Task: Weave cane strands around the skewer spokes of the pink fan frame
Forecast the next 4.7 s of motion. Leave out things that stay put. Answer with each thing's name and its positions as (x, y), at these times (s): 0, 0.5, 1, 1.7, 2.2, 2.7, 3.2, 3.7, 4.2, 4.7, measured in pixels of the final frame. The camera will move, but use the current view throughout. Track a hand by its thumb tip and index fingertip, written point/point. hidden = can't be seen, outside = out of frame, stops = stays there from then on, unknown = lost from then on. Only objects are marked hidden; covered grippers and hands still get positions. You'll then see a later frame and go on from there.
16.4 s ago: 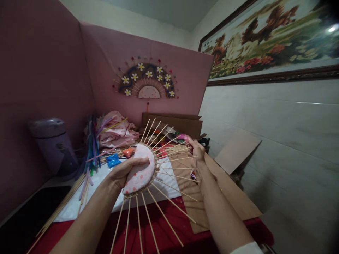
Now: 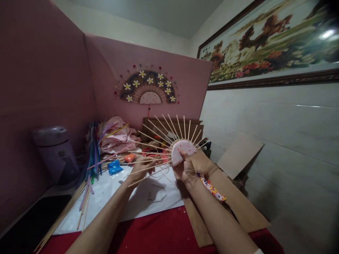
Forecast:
pink fan frame with skewer spokes: (183, 150) (186, 149) (184, 150) (190, 148) (192, 148) stops
thin tan cane strand: (162, 166) (156, 162) (155, 162) (153, 162) (152, 161) (157, 163) (159, 166) (159, 166) (159, 167) (155, 165)
left hand: (159, 161)/(159, 163) (158, 165)/(155, 170) unknown
right hand: (180, 150)/(178, 148) (183, 147)/(180, 146) (181, 148)/(178, 147) (186, 147)/(186, 145) (189, 146)/(187, 145) stops

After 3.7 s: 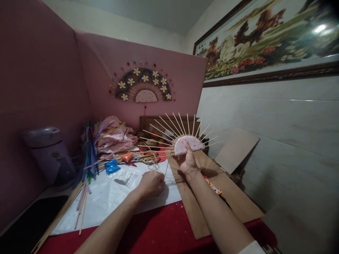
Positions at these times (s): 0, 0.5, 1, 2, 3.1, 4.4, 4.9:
pink fan frame with skewer spokes: (188, 144) (188, 144) (189, 144) (190, 145) (189, 145) (178, 148) (179, 148)
thin tan cane strand: (156, 164) (156, 164) (153, 163) (150, 161) (151, 161) (160, 172) (163, 173)
left hand: (161, 182)/(161, 187) (166, 187)/(167, 191) (153, 164)/(151, 168) (141, 151)/(139, 157) (147, 156)/(143, 164) (164, 161)/(163, 162) (165, 162)/(164, 162)

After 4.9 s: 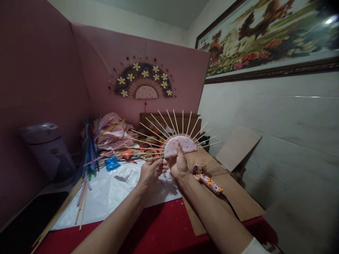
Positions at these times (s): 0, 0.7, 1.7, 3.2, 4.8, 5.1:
thin tan cane strand: (163, 170) (162, 171) (157, 160) (155, 158) (156, 168) (154, 168)
left hand: (165, 159)/(163, 159) (165, 159)/(164, 160) (156, 157)/(157, 157) (152, 155)/(152, 157) (158, 154)/(157, 151) (157, 153)/(156, 153)
right hand: (178, 142)/(175, 144) (179, 142)/(174, 144) (171, 146)/(171, 144) (165, 149)/(165, 150) (169, 146)/(168, 147) (167, 148)/(166, 148)

